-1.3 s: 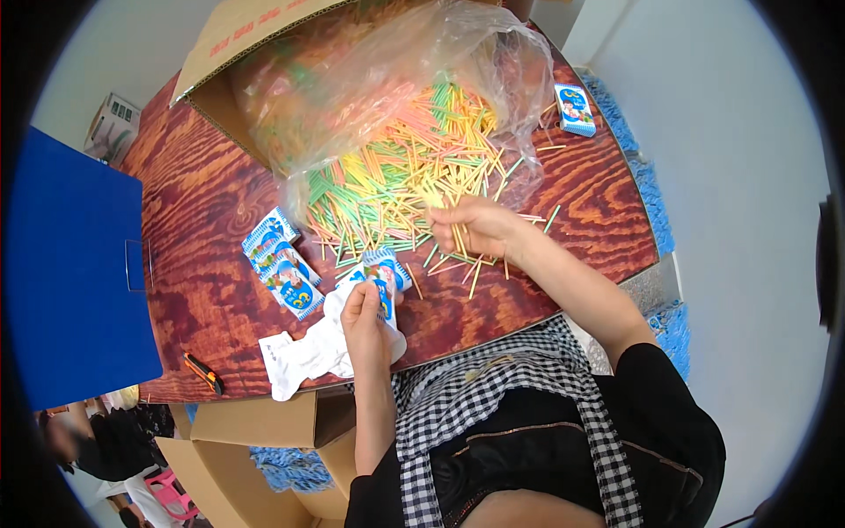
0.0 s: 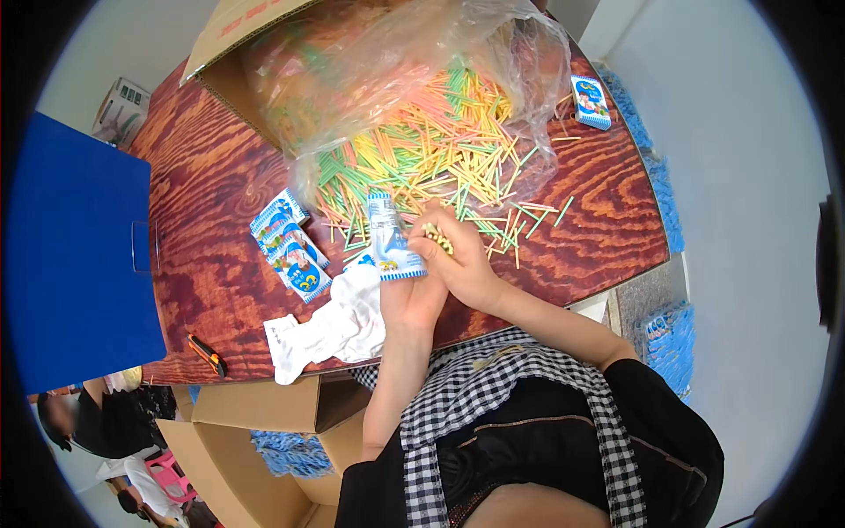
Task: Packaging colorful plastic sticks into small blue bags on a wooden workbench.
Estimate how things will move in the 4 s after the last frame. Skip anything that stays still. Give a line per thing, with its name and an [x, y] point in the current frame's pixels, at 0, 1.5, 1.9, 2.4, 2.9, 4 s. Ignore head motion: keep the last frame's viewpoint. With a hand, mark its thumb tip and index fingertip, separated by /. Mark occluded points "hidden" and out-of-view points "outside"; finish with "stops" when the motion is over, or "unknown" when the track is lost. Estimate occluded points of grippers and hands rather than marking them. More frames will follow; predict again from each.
small blue printed bag: [392, 240] [400, 271] [368, 275] [358, 280] [384, 282] [408, 285]
bunch of colorful plastic sticks: [437, 239] [457, 253] [457, 254] [459, 256] [462, 258] [474, 238]
left hand: [391, 234]/[409, 217] [393, 268]/[410, 258] [361, 281]/[373, 282] [354, 288]/[359, 283] [373, 291]/[377, 285] [388, 291]/[392, 284]
right hand: [415, 241]/[417, 239] [434, 254]/[434, 258] [433, 259]/[427, 263] [434, 259]/[430, 265] [437, 261]/[432, 264] [445, 235]/[439, 243]

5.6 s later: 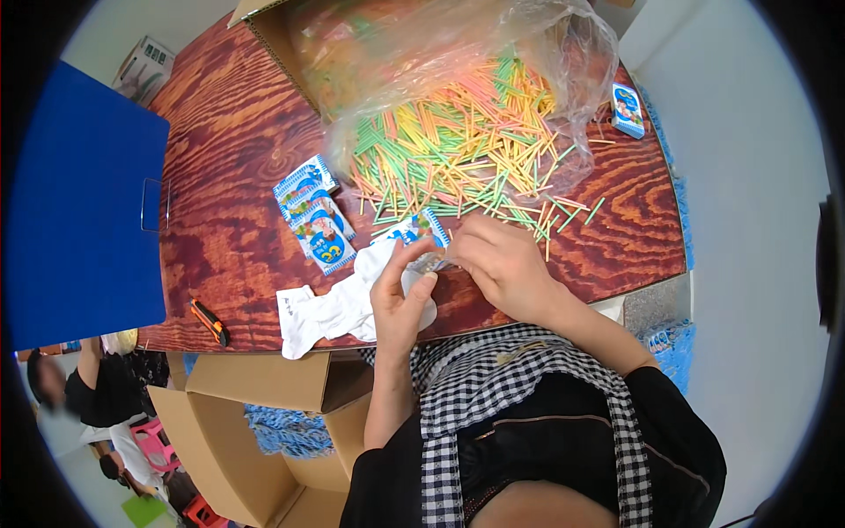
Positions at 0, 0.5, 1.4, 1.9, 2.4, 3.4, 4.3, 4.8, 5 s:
small blue printed bag: [430, 261] [316, 247] [323, 252] stops
small blue printed bag: [413, 232] [413, 232] [404, 238] [383, 232] [398, 243] [427, 187] [420, 188] [431, 180] [477, 201]
bunch of colorful plastic sticks: hidden hidden hidden hidden hidden [470, 210] [467, 194] [483, 209] [479, 245]
left hand: [427, 273]/[424, 245] [299, 238]/[304, 241] [396, 235]/[390, 232] [378, 238]/[376, 241] [387, 249]/[384, 252] [419, 176]/[427, 173] [428, 180]/[459, 159] [426, 187]/[442, 182] [465, 194]/[471, 202]
right hand: [462, 260]/[459, 252] [448, 232]/[451, 226] [431, 227]/[430, 219] [439, 156]/[452, 156] [423, 126]/[428, 123] [458, 186]/[443, 187] [451, 202]/[450, 192] [470, 200]/[458, 202] [469, 207]/[454, 213]

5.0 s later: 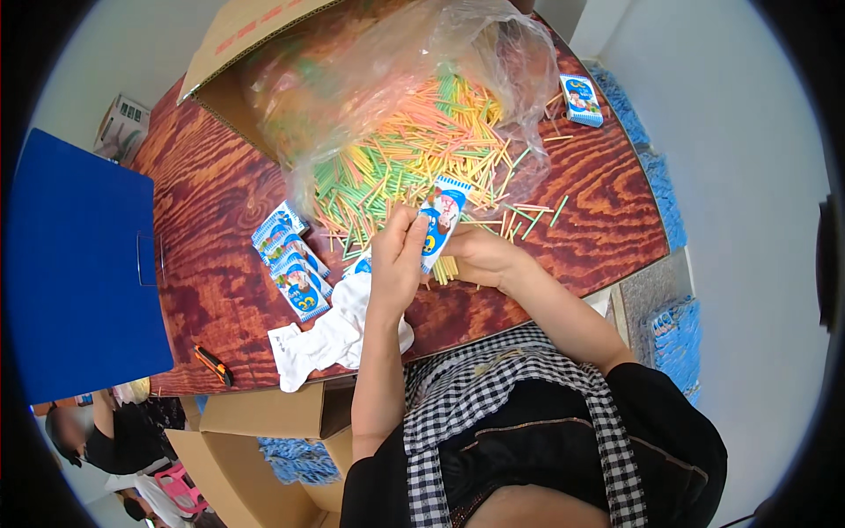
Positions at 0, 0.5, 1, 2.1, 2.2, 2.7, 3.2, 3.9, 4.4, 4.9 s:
small blue printed bag: [442, 220] [391, 231] [357, 265] [376, 280] [375, 283] [415, 291] [427, 289] [424, 291] [432, 295] [435, 296]
bunch of colorful plastic sticks: [444, 265] [435, 239] [443, 249] [448, 257] [447, 256] [457, 218] [443, 217] [445, 225] [443, 225] [444, 243]
left hand: [422, 219]/[431, 225] [389, 227]/[410, 214] [353, 273]/[358, 261] [362, 289]/[363, 284] [368, 292]/[368, 285] [400, 297]/[398, 286] [413, 296]/[406, 285] [409, 297]/[405, 292] [415, 300]/[411, 295] [417, 300]/[414, 293]
right hand: [428, 230]/[416, 238] [419, 246]/[416, 238] [423, 258]/[416, 263] [429, 263]/[414, 252] [429, 262]/[416, 253] [435, 224]/[427, 232] [436, 191]/[415, 210] [443, 193]/[425, 206] [441, 197]/[422, 209] [439, 222]/[421, 235]

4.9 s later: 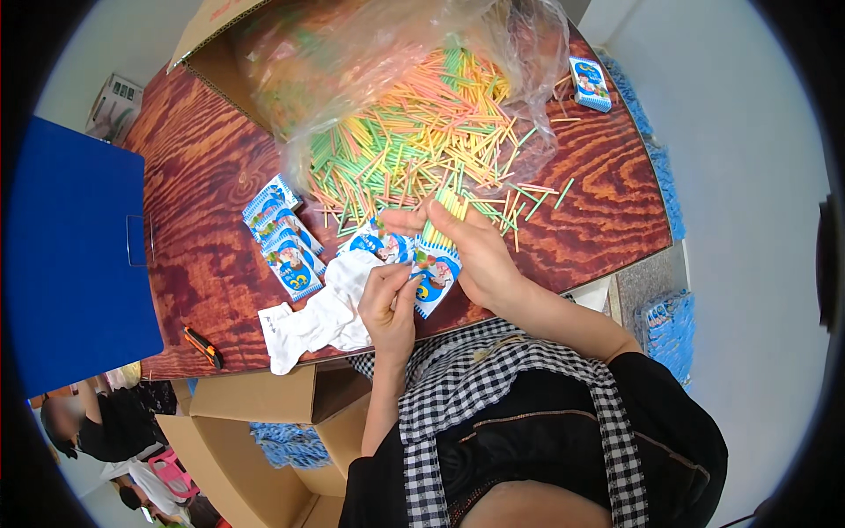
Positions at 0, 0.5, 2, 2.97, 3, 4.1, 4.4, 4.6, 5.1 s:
small blue printed bag: [433, 276] [431, 270] [434, 289] [394, 291] [383, 290] [290, 265] stops
small blue printed bag: [379, 244] [379, 244] [379, 244] [379, 244] [379, 244] [368, 242] [370, 238] [366, 238] [346, 246]
bunch of colorful plastic sticks: [445, 220] [431, 252] hidden hidden hidden hidden hidden hidden hidden
left hand: [413, 280]/[411, 272] [413, 278]/[406, 266] [415, 294]/[409, 272] [386, 281]/[388, 275] [370, 280]/[374, 276] [364, 247]/[353, 232] [363, 243]/[359, 242] [362, 242]/[358, 243] [338, 257]/[343, 264]
right hand: [441, 197]/[420, 211] [435, 220]/[405, 223] [424, 263]/[382, 237] [411, 276]/[408, 266] [408, 276]/[404, 265] [399, 226]/[388, 211] [395, 222]/[400, 218] [390, 219]/[402, 213] [394, 156]/[402, 145]

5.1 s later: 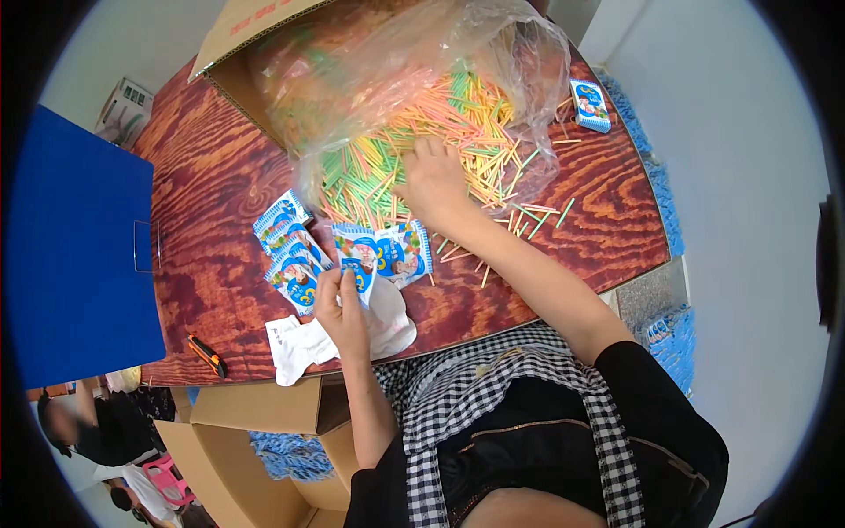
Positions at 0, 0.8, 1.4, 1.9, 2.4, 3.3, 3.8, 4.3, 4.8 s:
small blue printed bag: [355, 261] [382, 261] [379, 223] [409, 155] [382, 186] [396, 185] [422, 186] [424, 215] [401, 231]
bunch of colorful plastic sticks: hidden [427, 128] [444, 162] [437, 203] [439, 154] [440, 197] [474, 183] [476, 225] [481, 168]
left hand: [347, 272]/[351, 279] [371, 273]/[370, 277] [381, 236]/[386, 231] [410, 168]/[414, 157] [369, 194]/[385, 173] [404, 195]/[413, 178] [418, 199]/[433, 189] [425, 227]/[432, 206] [402, 237]/[413, 243]
right hand: [402, 176]/[409, 165] [424, 137]/[430, 129] [440, 159]/[437, 167] [430, 207]/[430, 215] [431, 163]/[422, 167] [419, 200]/[414, 181] [459, 181]/[457, 159] [450, 222]/[456, 184] [465, 170]/[457, 171]

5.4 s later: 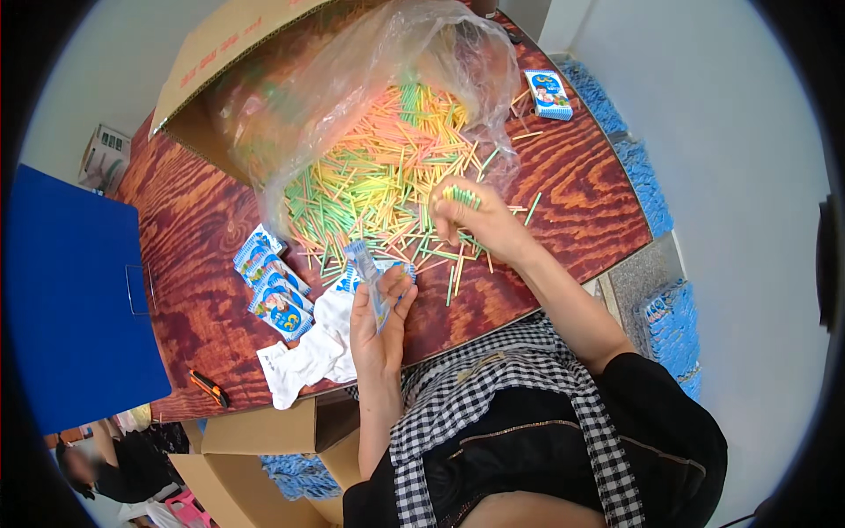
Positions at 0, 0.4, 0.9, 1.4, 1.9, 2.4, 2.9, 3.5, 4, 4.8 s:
small blue printed bag: [368, 281] [363, 293] [323, 298] [327, 301] [326, 304] [338, 299] [359, 304] [365, 301] [389, 298] [397, 313]
bunch of colorful plastic sticks: [461, 197] [443, 250] [439, 257] [435, 261] [434, 263] [432, 268] [431, 273] [446, 197] [405, 238] [413, 285]
left hand: [366, 294]/[380, 276] [362, 303]/[373, 294] [322, 313]/[332, 303] [320, 324]/[330, 316] [330, 320]/[333, 315] [341, 323]/[343, 315] [353, 324]/[354, 311] [359, 318]/[361, 311] [383, 311]/[381, 298] [386, 305]/[387, 302]
right hand: [438, 202]/[432, 211] [419, 260]/[410, 262] [415, 269]/[409, 275] [412, 274]/[404, 279] [411, 276]/[405, 282] [409, 283]/[403, 286] [409, 286]/[403, 289] [424, 209]/[415, 207] [383, 249]/[386, 261] [404, 294]/[406, 284]

